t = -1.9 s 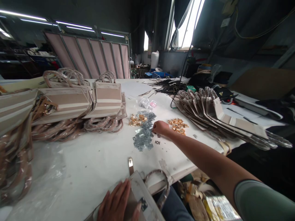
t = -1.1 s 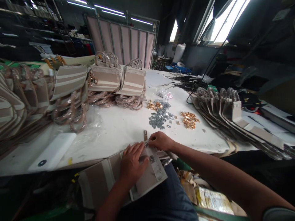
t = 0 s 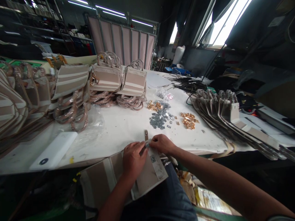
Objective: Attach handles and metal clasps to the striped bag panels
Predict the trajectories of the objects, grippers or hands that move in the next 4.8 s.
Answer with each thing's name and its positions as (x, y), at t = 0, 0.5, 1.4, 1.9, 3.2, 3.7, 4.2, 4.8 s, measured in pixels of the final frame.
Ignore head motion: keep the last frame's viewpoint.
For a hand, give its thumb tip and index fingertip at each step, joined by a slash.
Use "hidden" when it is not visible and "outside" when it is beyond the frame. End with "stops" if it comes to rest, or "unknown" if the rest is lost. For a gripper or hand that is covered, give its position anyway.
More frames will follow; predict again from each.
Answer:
striped tan bag panel with handles: (122, 176) (122, 176) (126, 175) (126, 177) (129, 177) (129, 177) (129, 174) (129, 171)
metal hand tool: hidden hidden (155, 135) (153, 132) (152, 134) (156, 133) (156, 133) (164, 140)
left hand: (145, 148)/(146, 143) (146, 147)/(148, 145) (145, 145)/(148, 144) (143, 143)/(142, 144) (144, 142)/(141, 146) (144, 141)/(141, 143) (162, 195)/(157, 161) (154, 182)/(157, 160)
right hand: (152, 144)/(152, 147) (151, 143)/(151, 143) (159, 118)/(162, 128) (146, 128)/(151, 139) (148, 127)/(153, 138) (149, 128)/(154, 138) (148, 127)/(153, 137) (160, 129)/(164, 139)

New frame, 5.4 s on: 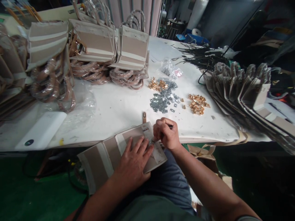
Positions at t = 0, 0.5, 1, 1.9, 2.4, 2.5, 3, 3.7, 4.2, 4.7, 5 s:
striped tan bag panel with handles: (120, 157) (120, 157) (119, 159) (119, 158) (117, 166) (111, 166) (134, 200) (146, 169) (139, 160) (131, 180) hidden
metal hand tool: (163, 131) (158, 134) (147, 141) (157, 136) (192, 169) (191, 175) (214, 169) (198, 155) (192, 150) (141, 215) hidden
left hand: (153, 171)/(154, 147) (152, 172)/(153, 147) (150, 170)/(154, 147) (152, 171)/(153, 148) (147, 170)/(155, 155) (143, 171)/(149, 152) (87, 189)/(94, 149) (116, 138)/(125, 129) (106, 135)/(117, 125) unknown
right hand: (159, 120)/(164, 132) (163, 118)/(166, 128) (136, 134)/(148, 144) (152, 129)/(159, 141) (194, 149)/(195, 165) (191, 152)/(189, 165) (200, 177)/(182, 151) (186, 129)/(176, 143) (176, 143)/(177, 144) outside/(118, 166) unknown

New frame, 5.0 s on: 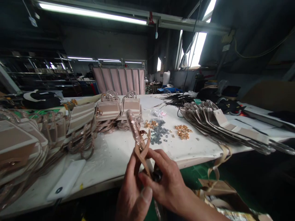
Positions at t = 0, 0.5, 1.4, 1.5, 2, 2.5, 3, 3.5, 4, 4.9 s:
striped tan bag panel with handles: (147, 181) (179, 191) (171, 170) (172, 170) (172, 168) (171, 168) (171, 171) (173, 170) (177, 172) (176, 171)
metal hand tool: (157, 175) (172, 148) (160, 141) (162, 145) (154, 156) (146, 154) (149, 157) (160, 154) (158, 163) hidden
small silver backing plate: hidden (136, 187) (150, 186) (152, 186) (151, 185) (150, 184) (151, 188) (151, 188) (152, 188) (152, 186)
left hand: (146, 183)/(137, 149) (125, 164)/(123, 150) (150, 172)/(150, 175) (151, 172)/(151, 175) (151, 170)/(151, 174) (151, 170)/(151, 174) (150, 172)/(151, 174) (151, 173)/(151, 175) (142, 179)/(133, 174) (149, 168)/(148, 158)
right hand: (143, 176)/(144, 150) (167, 161)/(156, 147) (153, 142)/(153, 143) (155, 141)/(157, 148) (157, 144)/(159, 153) (136, 150)/(145, 159) (146, 151)/(152, 162) (152, 154)/(157, 161) (154, 161)/(153, 160) (155, 165)/(153, 162)

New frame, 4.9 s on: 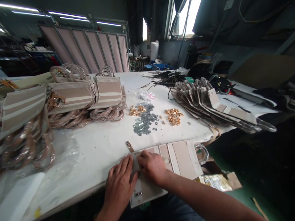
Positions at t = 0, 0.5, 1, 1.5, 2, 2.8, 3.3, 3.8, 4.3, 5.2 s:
striped tan bag panel with handles: (167, 169) (165, 167) (161, 169) (159, 169) (160, 167) (161, 167) (161, 171) (163, 175) (163, 176) (164, 173)
metal hand tool: hidden hidden hidden hidden hidden hidden hidden (153, 162) (140, 154) (143, 147)
small silver backing plate: (138, 193) (137, 193) hidden hidden hidden hidden hidden (136, 197) stops
small silver backing plate: hidden hidden hidden hidden hidden (151, 122) (151, 122) (133, 160) (133, 160) (134, 155)
left hand: (135, 171)/(133, 159) (133, 171)/(132, 159) (131, 172)/(131, 157) (133, 172)/(131, 157) (131, 172)/(131, 158) (131, 171)/(131, 158) (132, 172)/(131, 159) (135, 175)/(131, 160) (132, 172)/(130, 158) (136, 155)/(130, 162)
right hand: (142, 164)/(139, 162) (140, 164)/(138, 161) (149, 118)/(147, 117) (149, 118)/(150, 119) (150, 119)/(151, 120) (154, 123)/(152, 123) (153, 122)/(152, 123) (136, 161)/(133, 162) (136, 159)/(135, 160) (134, 154)/(139, 154)

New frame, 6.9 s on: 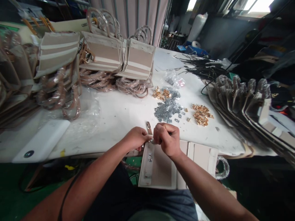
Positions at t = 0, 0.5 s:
metal hand tool: (161, 136) (149, 132)
right hand: (158, 124)/(162, 141) (137, 128)/(149, 140)

